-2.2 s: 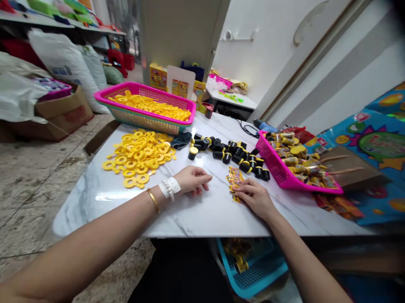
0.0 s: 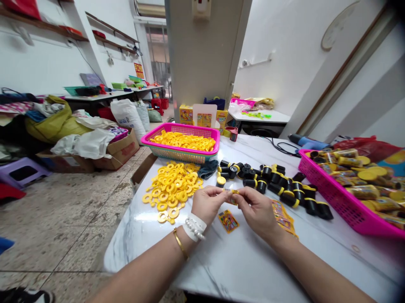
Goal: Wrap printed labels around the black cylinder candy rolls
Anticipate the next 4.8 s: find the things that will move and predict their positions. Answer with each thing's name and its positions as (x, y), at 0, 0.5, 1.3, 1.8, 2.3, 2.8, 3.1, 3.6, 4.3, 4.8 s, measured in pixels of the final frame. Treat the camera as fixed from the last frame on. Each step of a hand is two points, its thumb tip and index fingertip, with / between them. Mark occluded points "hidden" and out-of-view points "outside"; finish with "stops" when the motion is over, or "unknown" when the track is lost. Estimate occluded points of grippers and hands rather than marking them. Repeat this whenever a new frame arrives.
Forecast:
yellow printed label: (232, 196) (211, 179) (220, 184) (227, 186) (226, 193) (222, 190) (221, 196) (221, 196) (222, 193) (220, 199)
black candy roll with yellow cap: (221, 182) (220, 186) (234, 183) (235, 187) (230, 192) (227, 189) (229, 193) (228, 191) (229, 190) (232, 196)
left hand: (233, 191)/(231, 195) (212, 174)/(210, 178) (216, 181)/(216, 182) (224, 180)/(221, 181) (232, 189)/(229, 190) (234, 195)/(233, 189) (235, 195)/(234, 195) (226, 182)/(226, 190) (228, 183)/(228, 186) (231, 189)/(231, 198)
right hand: (234, 194)/(233, 199) (226, 189)/(216, 186) (237, 188)/(237, 179) (236, 196)/(239, 185) (234, 197)/(230, 188) (233, 198)/(234, 189) (235, 202)/(234, 191) (234, 199)/(232, 188) (232, 196)/(231, 187) (237, 202)/(234, 193)

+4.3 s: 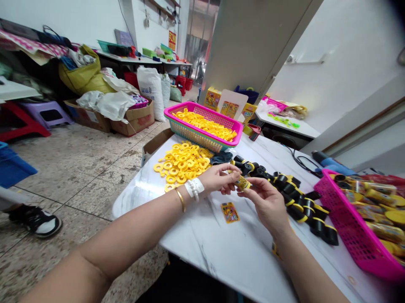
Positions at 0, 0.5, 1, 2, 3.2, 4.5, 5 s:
yellow printed label: (240, 182) (242, 187) (240, 190) (246, 221) (271, 285) hidden hidden
black candy roll with yellow cap: (241, 183) (243, 189) (241, 192) (247, 224) (273, 289) hidden hidden
yellow printed label: hidden hidden hidden hidden hidden (235, 206) (246, 193)
left hand: (246, 175)/(241, 179) (249, 182)/(242, 191) (249, 179)/(244, 197) (263, 208)/(247, 233) (271, 264)/(240, 266) (233, 198)/(232, 193) (249, 197)/(242, 198)
right hand: (244, 189)/(244, 180) (248, 196)/(249, 186) (249, 197)/(250, 193) (253, 228)/(256, 225) outside/(282, 302) (241, 202)/(240, 203) (249, 197)/(252, 191)

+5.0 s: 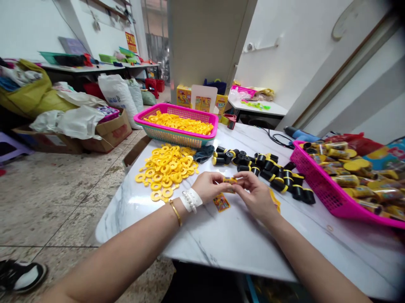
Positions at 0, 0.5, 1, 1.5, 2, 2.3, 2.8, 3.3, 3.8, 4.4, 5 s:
yellow printed label: (230, 181) (241, 175) (234, 183) (225, 183) (218, 173) (219, 172) (224, 178) (227, 175) (223, 178) (225, 180) (224, 176)
black candy roll with yellow cap: hidden hidden hidden hidden (240, 168) (232, 174) (235, 181) (238, 178) (232, 182) (234, 187) (229, 178)
left hand: (233, 185)/(228, 187) (226, 172)/(227, 180) (232, 180)/(233, 181) (227, 177)/(224, 183) (217, 169)/(218, 171) (216, 168)/(216, 170) (223, 171)/(221, 175) (225, 169)/(221, 171) (232, 178)/(225, 181) (234, 186)/(231, 188) (235, 175)/(230, 179)
right hand: (233, 185)/(235, 178) (245, 172)/(242, 182) (239, 180)/(238, 191) (238, 174)/(235, 177) (239, 175)/(238, 166) (235, 179)/(230, 168) (234, 184)/(226, 173) (236, 183)/(234, 174) (231, 187)/(229, 173) (241, 185)/(235, 184) (232, 184)/(233, 178)

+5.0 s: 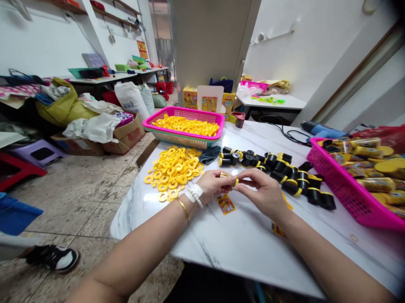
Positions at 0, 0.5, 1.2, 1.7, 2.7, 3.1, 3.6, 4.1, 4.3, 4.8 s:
yellow printed label: (228, 178) (231, 184) (229, 185) (229, 186) (235, 191) (236, 190) (237, 188) (234, 191) (234, 186) (234, 195)
black candy roll with yellow cap: (233, 181) (233, 184) (231, 185) (231, 186) (237, 191) (238, 191) (238, 189) (236, 192) (236, 186) (236, 196)
left hand: (238, 179)/(234, 182) (233, 180)/(229, 185) (236, 181)/(231, 183) (235, 190)/(235, 185) (237, 178)/(234, 184) (237, 179)/(235, 191) (237, 180)/(237, 192) (233, 172)/(234, 194) (234, 175)/(237, 187) (236, 178)/(235, 195)
right hand: (236, 188)/(237, 181) (239, 190)/(237, 180) (235, 190)/(235, 180) (237, 188)/(237, 182) (243, 191)/(238, 184) (243, 193)/(242, 187) (245, 188)/(243, 185) (239, 192)/(236, 180) (243, 188)/(240, 179) (238, 199)/(235, 185)

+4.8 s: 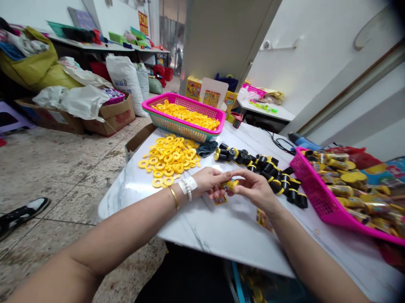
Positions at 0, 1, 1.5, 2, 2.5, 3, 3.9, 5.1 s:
yellow printed label: hidden (267, 203) (229, 182) (238, 176) (231, 175) (224, 175) (225, 165) (227, 173)
black candy roll with yellow cap: hidden hidden hidden hidden hidden (253, 165) (238, 164) (231, 173)
left hand: (236, 169)/(230, 185) (240, 177)/(233, 184) (230, 175)/(226, 180) (232, 170)/(232, 179) (233, 176)/(231, 177) (230, 174)/(224, 175) (223, 164)/(225, 164) (235, 169)/(230, 173)
right hand: (235, 188)/(233, 176) (270, 205)/(268, 203) (232, 175)/(234, 183) unknown

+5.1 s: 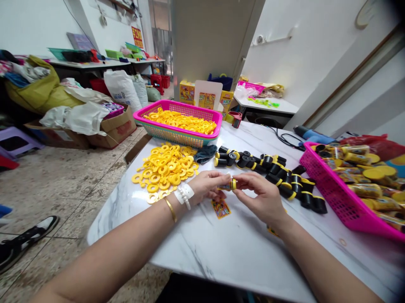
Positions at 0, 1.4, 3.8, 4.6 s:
yellow printed label: (227, 183) (228, 194) hidden hidden
black candy roll with yellow cap: (231, 183) (231, 195) hidden hidden
left hand: (235, 179)/(231, 183) (232, 175)/(227, 195) (237, 199)/(250, 204) (219, 192)/(215, 192)
right hand: (237, 189)/(233, 179) (235, 198)/(232, 185) (220, 209)/(218, 205) (223, 201)/(219, 200)

